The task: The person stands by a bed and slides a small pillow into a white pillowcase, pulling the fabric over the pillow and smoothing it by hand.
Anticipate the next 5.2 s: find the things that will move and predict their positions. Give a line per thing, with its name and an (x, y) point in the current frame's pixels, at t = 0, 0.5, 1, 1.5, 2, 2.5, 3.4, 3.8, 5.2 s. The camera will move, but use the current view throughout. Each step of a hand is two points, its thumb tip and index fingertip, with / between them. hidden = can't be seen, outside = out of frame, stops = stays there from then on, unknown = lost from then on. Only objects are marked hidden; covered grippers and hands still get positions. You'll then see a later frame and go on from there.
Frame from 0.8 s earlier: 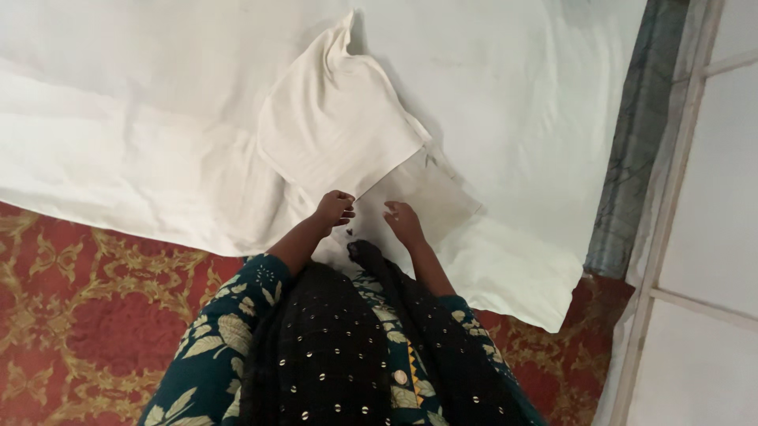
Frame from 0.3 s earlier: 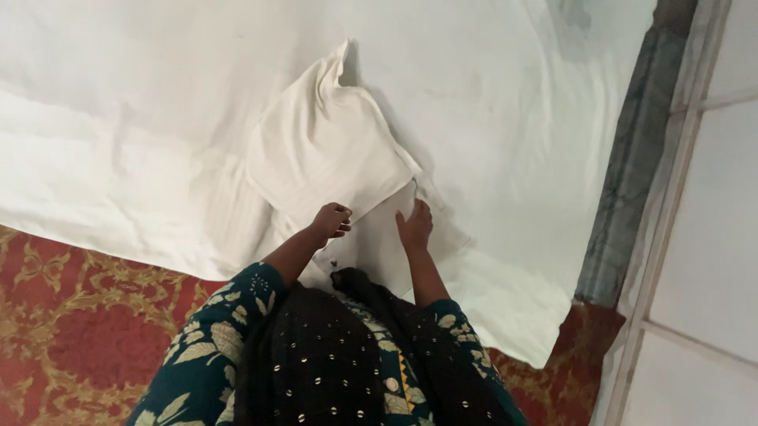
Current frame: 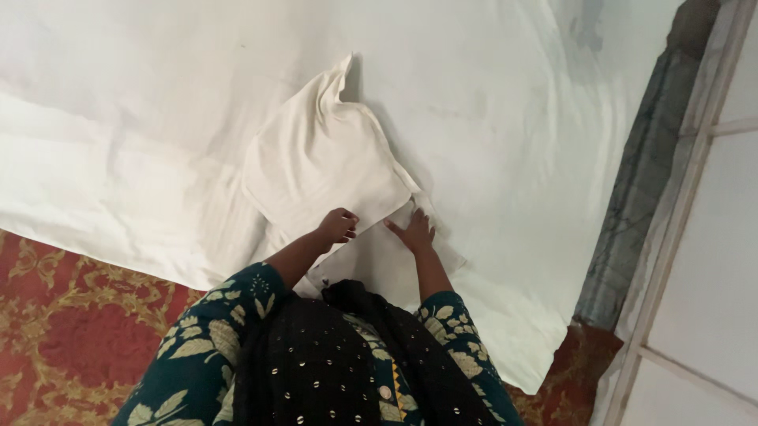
white pillowcase: (323, 166) (314, 170) (295, 194) (285, 207) (283, 217) (279, 222) (337, 178) (339, 172) (343, 167)
small beige pillow: (381, 246) (377, 258) (366, 289) (367, 302) (369, 301) (364, 299) (384, 261) (389, 253) (393, 250)
left hand: (356, 221)/(355, 221) (376, 216)/(375, 199) (367, 242)/(364, 230) (344, 245)/(341, 233) (356, 282)/(355, 273) (356, 303)/(357, 288) (323, 278)/(323, 271) (327, 271)/(330, 257) (336, 255)/(332, 251)
right hand: (381, 222)/(421, 205) (371, 239)/(394, 213) (336, 277)/(344, 263) (327, 289)/(335, 274) (336, 289)/(344, 273) (346, 283)/(352, 268) (370, 295)/(383, 279) (373, 285)/(384, 272) (414, 277)/(435, 284)

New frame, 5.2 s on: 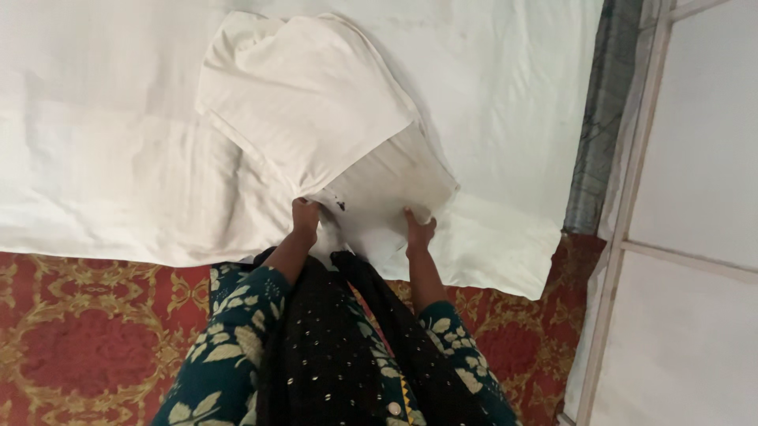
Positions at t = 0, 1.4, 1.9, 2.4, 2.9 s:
white pillowcase: (308, 101) (256, 82) (248, 141) (239, 137) (212, 118)
small beige pillow: (379, 183) (308, 174) (314, 221) (276, 226) (245, 222)
left hand: (320, 199)/(315, 197) (246, 172)/(252, 177) (236, 225)/(244, 226) (160, 202)/(200, 225) (125, 192)/(136, 169)
right hand: (406, 206)/(428, 211) (423, 173)/(404, 190) (369, 175)/(373, 180) (337, 195)/(343, 186) (346, 165)/(348, 159)

